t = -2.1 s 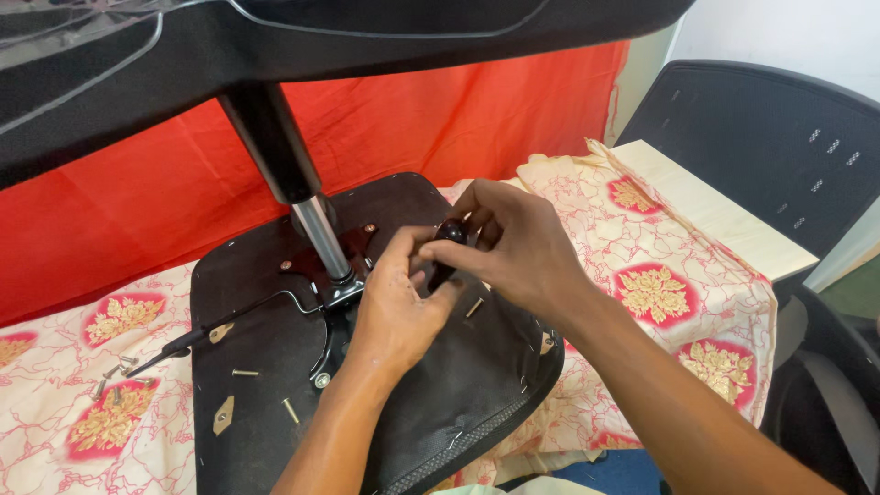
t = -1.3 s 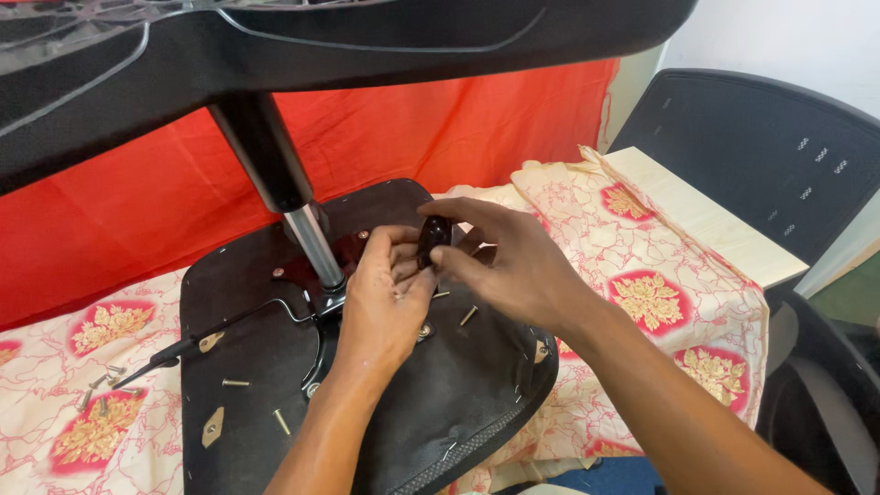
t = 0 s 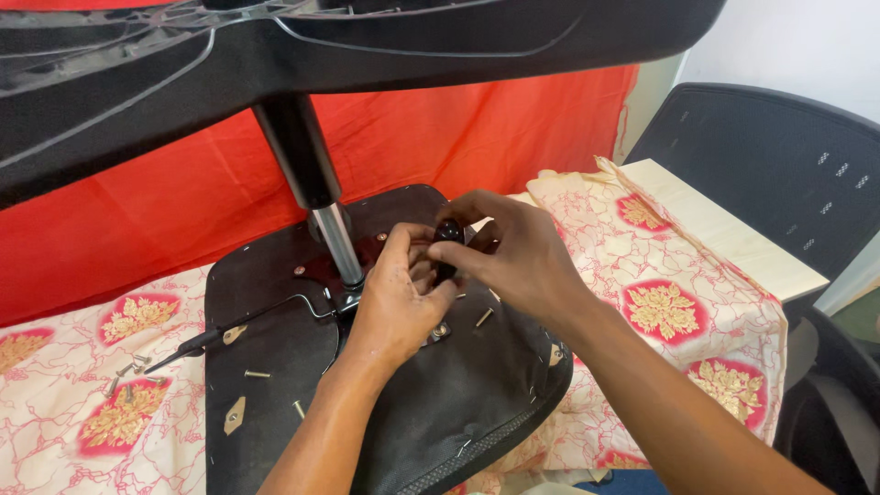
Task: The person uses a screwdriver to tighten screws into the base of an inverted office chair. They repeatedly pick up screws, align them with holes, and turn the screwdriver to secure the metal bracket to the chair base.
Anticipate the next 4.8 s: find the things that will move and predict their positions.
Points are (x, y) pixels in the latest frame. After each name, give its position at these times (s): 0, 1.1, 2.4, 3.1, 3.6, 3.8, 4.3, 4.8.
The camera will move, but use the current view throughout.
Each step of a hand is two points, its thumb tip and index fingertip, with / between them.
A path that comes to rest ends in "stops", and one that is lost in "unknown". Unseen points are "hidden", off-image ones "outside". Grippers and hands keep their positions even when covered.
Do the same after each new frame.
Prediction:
black-handled screwdriver: (444, 267) (442, 266) (440, 276) (429, 270) (429, 259) (429, 261) (426, 261) (438, 242)
silver screw: (437, 333) (440, 332) (437, 341) (430, 336) (415, 330) (415, 330) (415, 329) hidden
left hand: (453, 278)/(436, 237) (444, 274)/(428, 237) (451, 286)/(447, 251) (446, 286)/(427, 254) (436, 267)/(429, 234) (451, 275)/(437, 243) (432, 272)/(433, 245) (447, 258)/(432, 246)
right hand: (442, 252)/(447, 224) (440, 253)/(430, 221) (431, 261)/(438, 232) (412, 253)/(431, 224) (427, 236)/(431, 204) (413, 242)/(446, 220) (402, 247)/(424, 225) (416, 244)/(423, 220)

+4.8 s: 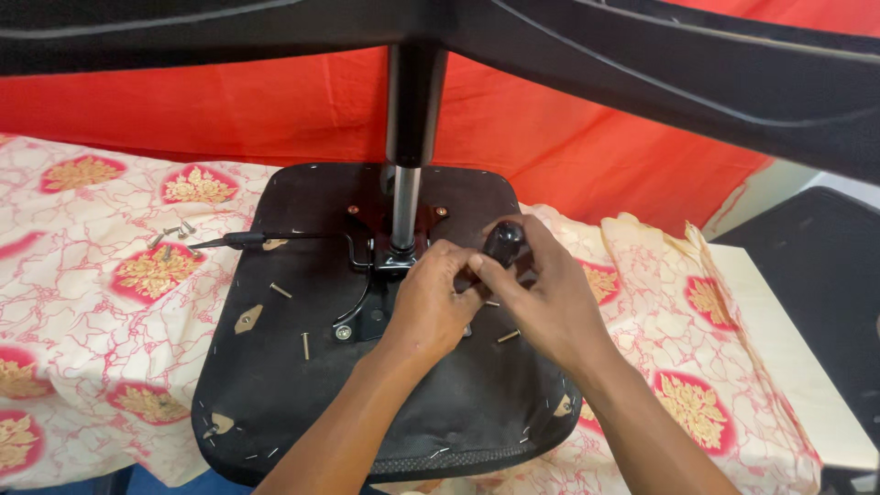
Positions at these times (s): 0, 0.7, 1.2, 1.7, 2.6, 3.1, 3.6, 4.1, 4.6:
black-handled screwdriver: (494, 264) (488, 268) (494, 263) (486, 259) (484, 264) (476, 262) (476, 257) (472, 260) (483, 259)
left hand: (493, 282)/(484, 262) (500, 287)/(475, 255) (494, 286)/(474, 247) (489, 273)/(486, 240) (482, 280)/(478, 249) (484, 280)/(478, 245) (487, 276)/(482, 234) (482, 273)/(467, 226) (490, 272)/(473, 224)
right hand: (476, 260)/(491, 238) (475, 261)/(494, 235) (480, 244)/(511, 237) (497, 244)/(486, 215) (473, 252)/(499, 227) (466, 253)/(497, 231) (480, 241)/(489, 215) (474, 252)/(469, 221) (483, 248)/(475, 225)

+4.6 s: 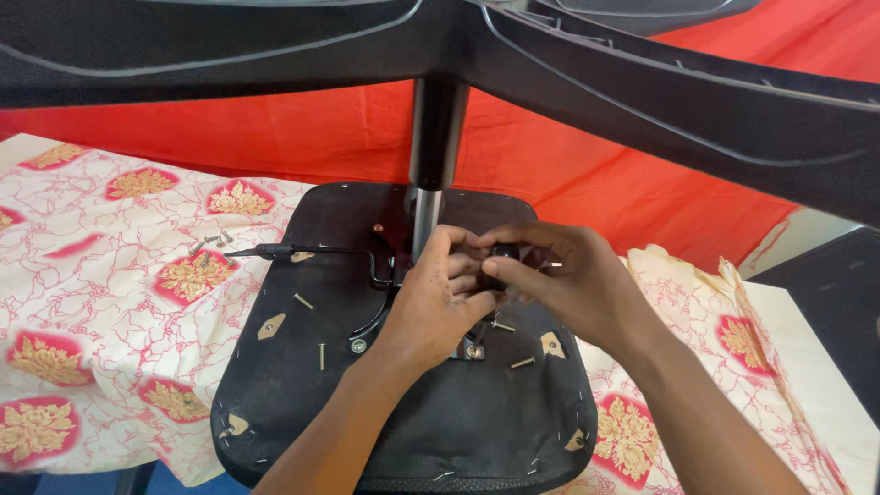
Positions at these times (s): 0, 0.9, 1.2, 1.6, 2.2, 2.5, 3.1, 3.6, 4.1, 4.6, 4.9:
black-handled screwdriver: (492, 282) (495, 281) (491, 278) (494, 283) (501, 298) (497, 308) (507, 327) (493, 315) (513, 310) stops
silver screw: (476, 352) (477, 350) (476, 350) (482, 352) (493, 367) (503, 378) (521, 386) (490, 383) hidden hidden hidden
left hand: (500, 295)/(485, 245) (509, 300)/(497, 258) (499, 290)/(486, 255) (509, 293)/(498, 252) (510, 309)/(496, 275) (505, 317)/(501, 286) (515, 333)/(495, 312) (508, 324)/(504, 287) (524, 331)/(516, 291) (518, 317)/(519, 286) (527, 340)/(525, 295)
right hand: (492, 270)/(486, 248) (471, 257)/(519, 252) (500, 260)/(491, 237) (485, 271)/(509, 251) (479, 282)/(525, 267) (509, 304)/(494, 267) (514, 327)/(493, 294) (483, 310)/(509, 283) (508, 298)/(543, 290) (521, 295)/(541, 274) (512, 293)/(556, 304)

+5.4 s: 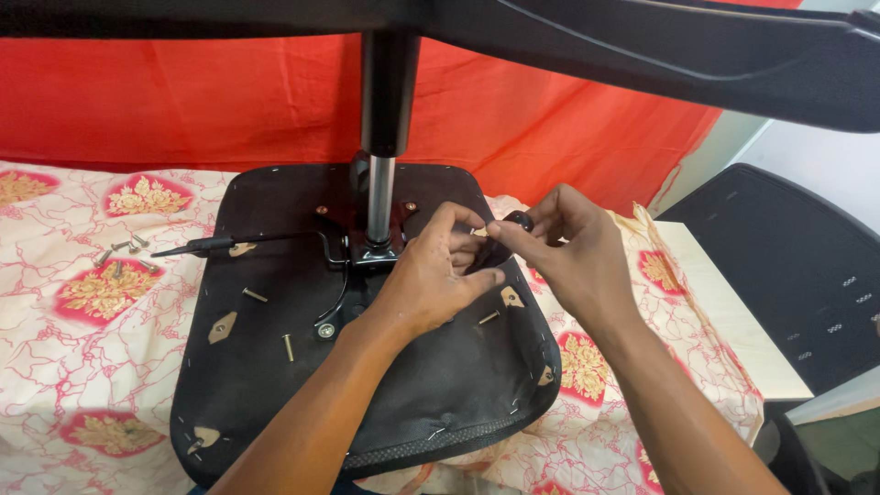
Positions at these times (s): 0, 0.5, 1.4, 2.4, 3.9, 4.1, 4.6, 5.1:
black-handled screwdriver: (495, 249) (481, 250) (478, 248) (466, 248) (467, 249) (468, 246) stops
left hand: (499, 274)/(483, 232) (484, 263)/(480, 238) (487, 262)/(484, 231) (477, 260)/(470, 231) (476, 254)/(471, 224) (480, 245)/(472, 216) (486, 247)/(474, 216) (484, 249)/(466, 216)
right hand: (494, 229)/(535, 236) (486, 227)/(490, 208) (468, 217)/(519, 226) (468, 221)/(478, 202) (468, 217)/(503, 212) (475, 218)/(469, 192) (464, 218)/(477, 177) (464, 214)/(514, 207)

